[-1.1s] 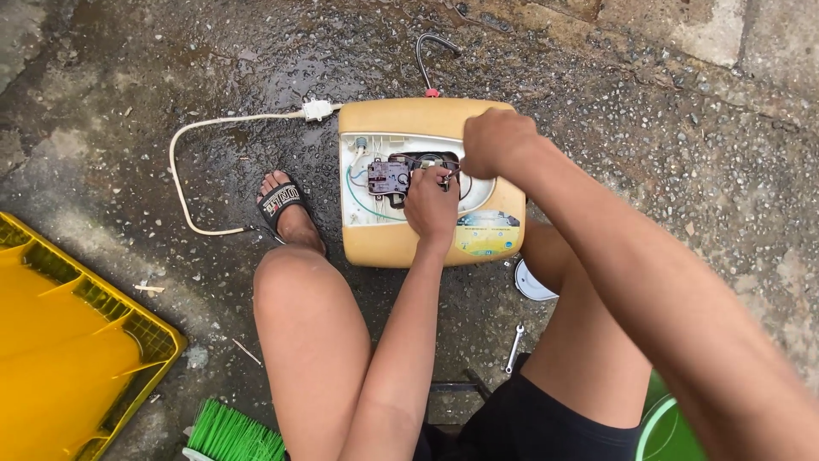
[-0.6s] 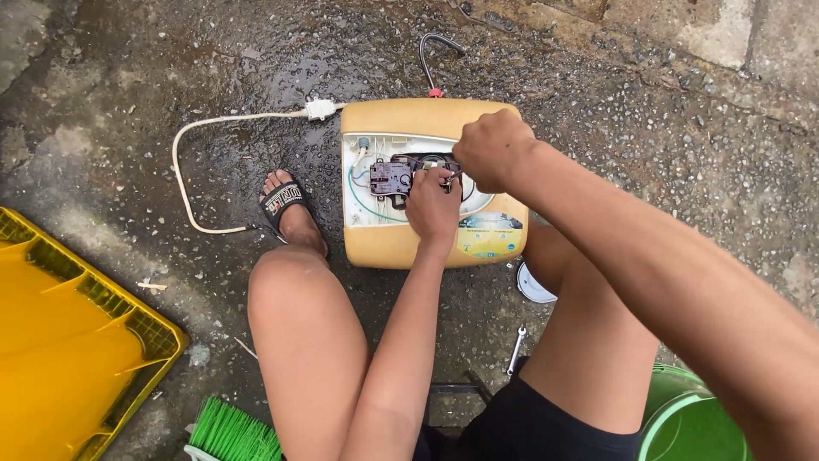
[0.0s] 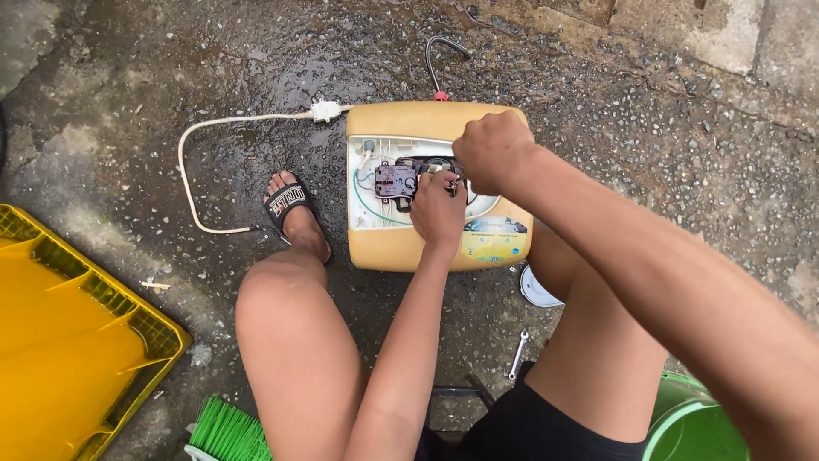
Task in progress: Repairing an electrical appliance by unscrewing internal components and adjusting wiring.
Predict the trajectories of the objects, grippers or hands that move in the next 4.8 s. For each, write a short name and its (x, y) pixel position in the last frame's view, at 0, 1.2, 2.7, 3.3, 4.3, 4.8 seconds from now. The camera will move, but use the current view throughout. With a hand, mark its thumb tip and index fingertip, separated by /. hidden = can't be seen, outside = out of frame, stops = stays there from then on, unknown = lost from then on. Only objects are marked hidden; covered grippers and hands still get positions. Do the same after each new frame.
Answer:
right hand: (481, 170)/(481, 160) (494, 166)/(488, 169) (500, 181)/(484, 153) (492, 162)/(486, 160) (483, 161)/(485, 166) (480, 165)/(471, 150)

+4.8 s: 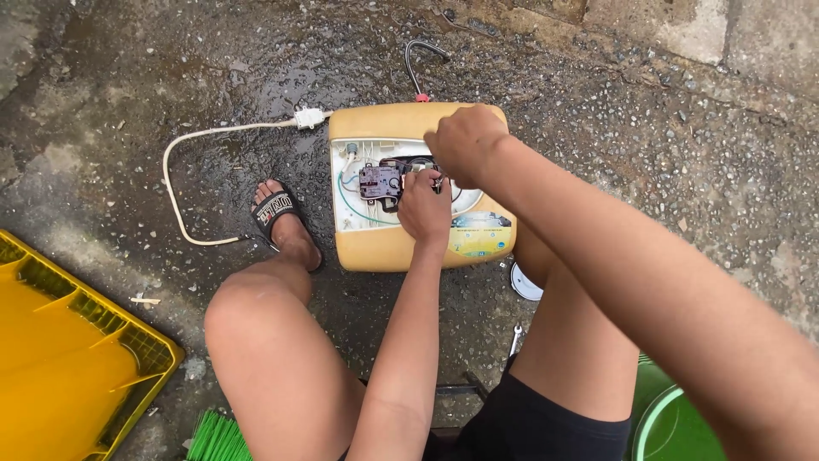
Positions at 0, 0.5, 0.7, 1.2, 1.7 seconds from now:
screwdriver: (443, 178) (440, 179) (437, 182) (438, 190) (432, 192)
left hand: (443, 183)/(437, 180) (442, 183)/(438, 180) (441, 183)/(437, 178) (429, 210)/(425, 196) (428, 207)/(429, 201)
right hand: (459, 162)/(450, 148) (453, 172)/(455, 151) (447, 165)/(456, 146) (455, 161)/(456, 151) (442, 152)/(446, 150)

